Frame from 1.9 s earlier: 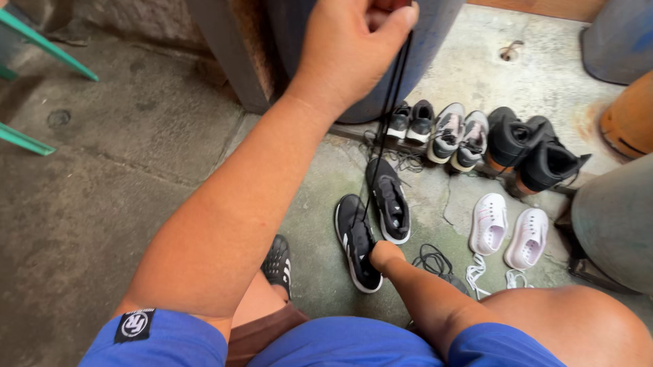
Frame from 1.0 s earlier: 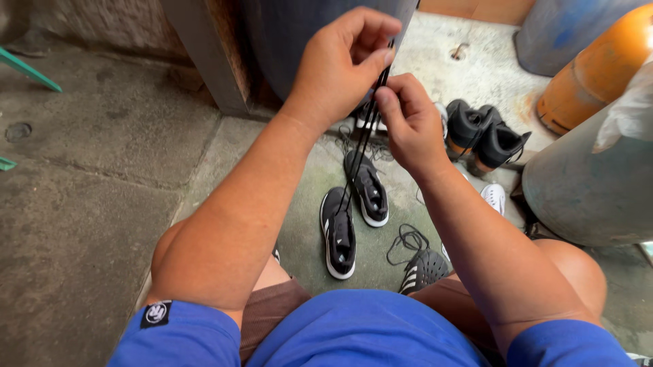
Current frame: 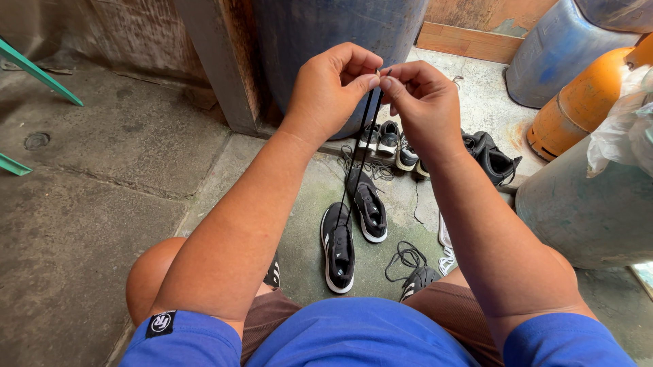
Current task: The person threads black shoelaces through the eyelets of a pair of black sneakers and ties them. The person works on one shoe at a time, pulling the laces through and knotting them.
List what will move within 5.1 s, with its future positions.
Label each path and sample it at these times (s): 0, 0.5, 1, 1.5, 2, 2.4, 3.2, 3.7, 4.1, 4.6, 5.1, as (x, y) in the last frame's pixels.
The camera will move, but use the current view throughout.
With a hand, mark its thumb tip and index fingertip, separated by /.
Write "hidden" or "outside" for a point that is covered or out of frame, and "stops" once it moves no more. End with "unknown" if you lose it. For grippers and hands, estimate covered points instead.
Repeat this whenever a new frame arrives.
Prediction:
black sneaker with white stripes: (338, 248) (338, 248) (338, 248) (340, 246) (343, 253) (336, 253) (336, 253) (345, 256) (342, 260) (337, 263) (334, 254)
black shoelace: (363, 148) (358, 149) (378, 230) (350, 270) (334, 277) (336, 239) (336, 241) (345, 244) (339, 242) (302, 250) (283, 219)
left hand: (377, 76)/(377, 65) (373, 86)/(372, 74) (381, 187)/(388, 181) (355, 237)/(345, 243) (347, 224)/(345, 234) (308, 229)/(311, 231) (243, 260)/(238, 251) (345, 243)/(340, 240) (333, 245)/(329, 247) (276, 258)/(274, 259) (263, 219)/(266, 229)
right hand: (383, 79)/(385, 76) (380, 97)/(380, 93) (338, 238)/(341, 250) (360, 249)/(363, 255) (350, 246)/(351, 241) (349, 223)/(346, 234) (405, 259)/(408, 257) (353, 244)/(355, 239) (350, 245)/(349, 243) (345, 243)/(348, 238) (289, 230)/(295, 217)

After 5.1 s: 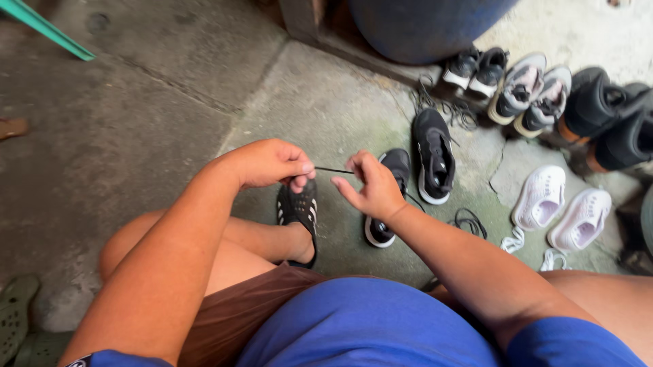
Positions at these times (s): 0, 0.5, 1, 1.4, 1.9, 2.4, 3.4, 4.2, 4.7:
black shoelace: (333, 170) (349, 148) (364, 124) (369, 121) (366, 121) (364, 120) (377, 177) (385, 141) (384, 140)
left hand: (309, 167)/(311, 178) (334, 149)/(339, 158) (345, 120)/(360, 122) (343, 114)/(362, 120) (342, 111)/(361, 118) (344, 111)/(359, 118) (374, 180)/(376, 188) (375, 187)/(376, 188) (382, 187)/(379, 184)
right hand: (336, 184)/(347, 170) (309, 178)/(310, 179) (332, 177)/(324, 186) (356, 164)/(351, 178) (360, 162)/(350, 171) (356, 167)/(350, 164) (375, 183)/(375, 183) (391, 196)/(393, 191) (390, 195)/(392, 189)

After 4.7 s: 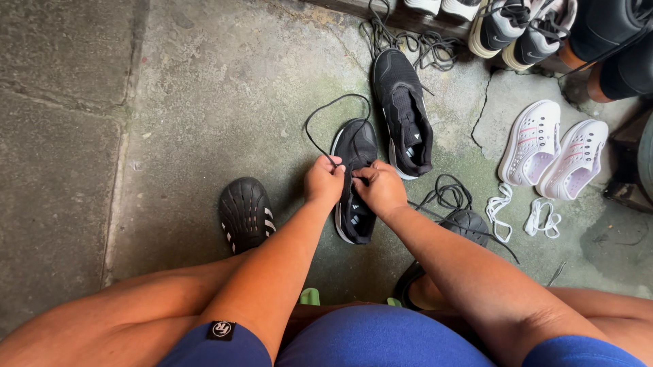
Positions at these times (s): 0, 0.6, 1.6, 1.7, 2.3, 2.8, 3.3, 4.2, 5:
black sneaker with white stripes: (354, 181) (357, 180) (352, 177) (351, 177) (353, 180) (358, 180) (355, 183) (360, 184) (354, 202)
black shoelace: (335, 102) (333, 110) (394, 205) (393, 204) (360, 176) (396, 200) (388, 208) (400, 216) (374, 191)
left hand: (342, 166)/(338, 161) (356, 176)/(345, 171) (354, 180)/(340, 165) (353, 179)/(339, 165) (355, 180)/(340, 164) (355, 180)/(344, 167) (358, 174)/(350, 171) (356, 176)/(353, 159) (378, 173)/(374, 186)
right hand: (355, 182)/(356, 174) (357, 177)/(359, 173) (492, 297)/(484, 286) (455, 253)/(441, 232) (365, 185)/(367, 183) (423, 223)/(423, 222) (402, 236)/(408, 234) (433, 257)/(436, 260) (379, 192)/(381, 193)

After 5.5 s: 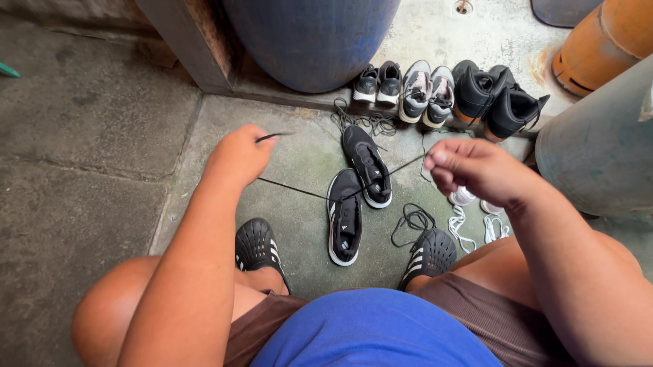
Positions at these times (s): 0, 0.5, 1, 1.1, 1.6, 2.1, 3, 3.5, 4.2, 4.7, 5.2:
black sneaker with white stripes: (345, 217) (350, 214) (352, 213) (349, 215) (335, 203) (329, 209) (331, 211) (330, 210) (330, 203) (330, 199) (334, 199)
black shoelace: (342, 199) (394, 164) (398, 176) (381, 184) (361, 197) (344, 202) (348, 200) (347, 198) (328, 204) (327, 169) (327, 188)
left hand: (269, 137)/(258, 136) (361, 210)/(356, 214) (366, 221)/(357, 205) (361, 222)/(350, 206) (343, 217)/(343, 214) (345, 218)/(347, 216) (342, 220)/(343, 215) (348, 221)/(343, 213) (325, 228)/(324, 223) (314, 170)/(315, 183) (312, 209)/(311, 214)
right hand: (438, 153)/(429, 169) (491, 107)/(479, 115) (426, 158)/(427, 154) (408, 169)/(405, 166) (381, 193)/(381, 194) (356, 208)/(356, 206) (354, 213)/(351, 211) (353, 214)/(350, 211) (346, 208)/(349, 204) (346, 190)/(351, 194) (343, 206)/(346, 200)

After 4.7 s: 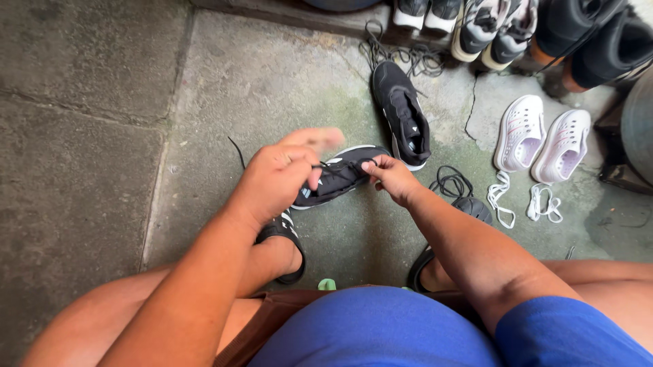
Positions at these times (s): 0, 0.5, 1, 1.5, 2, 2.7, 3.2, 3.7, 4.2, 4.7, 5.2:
black sneaker with white stripes: (337, 174) (341, 174) (347, 166) (344, 169) (337, 171) (346, 172) (360, 170) (368, 191) stops
black shoelace: (329, 165) (330, 177) (321, 163) (311, 169) (313, 165) (345, 153) (418, 164) (402, 179) (393, 162) (368, 157) (418, 120)
left hand: (310, 168)/(311, 186) (310, 206)/(309, 210) (343, 177)/(346, 178) (333, 192)/(331, 194) (295, 198)/(296, 196) (376, 106)/(377, 92) (345, 159)/(338, 155) (377, 116)/(365, 137) (373, 59)/(399, 56) outside outside
right hand: (357, 161)/(363, 166) (352, 180)/(356, 171) (374, 164)/(375, 156) (357, 179)/(369, 163) (348, 177)/(358, 174) (415, 144)/(408, 149) (523, 153)/(495, 157) (497, 147)/(481, 143) (456, 54)/(440, 17) (429, 22)/(435, 14) outside

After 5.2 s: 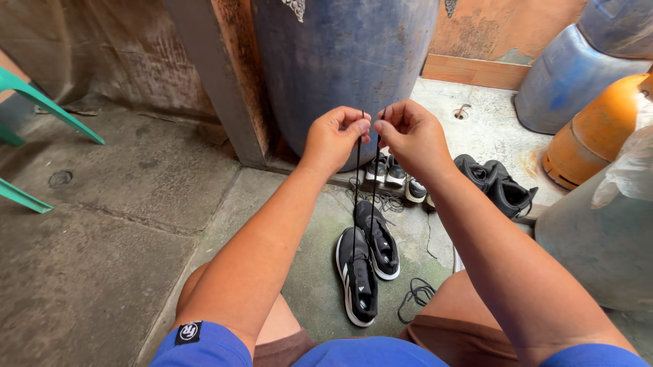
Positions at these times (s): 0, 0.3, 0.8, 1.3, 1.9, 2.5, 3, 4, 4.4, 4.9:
black sneaker with white stripes: (356, 276) (356, 276) (356, 276) (356, 276) (353, 258) (353, 260) (352, 259) (356, 268) (357, 257) (353, 270)
black shoelace: (365, 194) (361, 196) (364, 190) (356, 253) (355, 266) (355, 267) (353, 261) (355, 258) (360, 232) (359, 229)
left hand: (367, 123)/(369, 121) (364, 132)/(367, 133) (375, 143)/(373, 142) (344, 232)/(338, 235) (356, 254)/(353, 252) (353, 258)/(347, 259) (348, 251)/(345, 251) (351, 271)/(346, 267) (364, 250)/(358, 253) (357, 220)/(359, 223)
right hand: (376, 123)/(380, 122) (377, 126)/(379, 124) (382, 137)/(379, 134) (386, 241)/(387, 235) (363, 269)/(370, 267) (363, 271)/(370, 268) (366, 275)/(370, 271) (359, 269)/(361, 268) (368, 225)/(363, 216) (355, 252)/(359, 250)

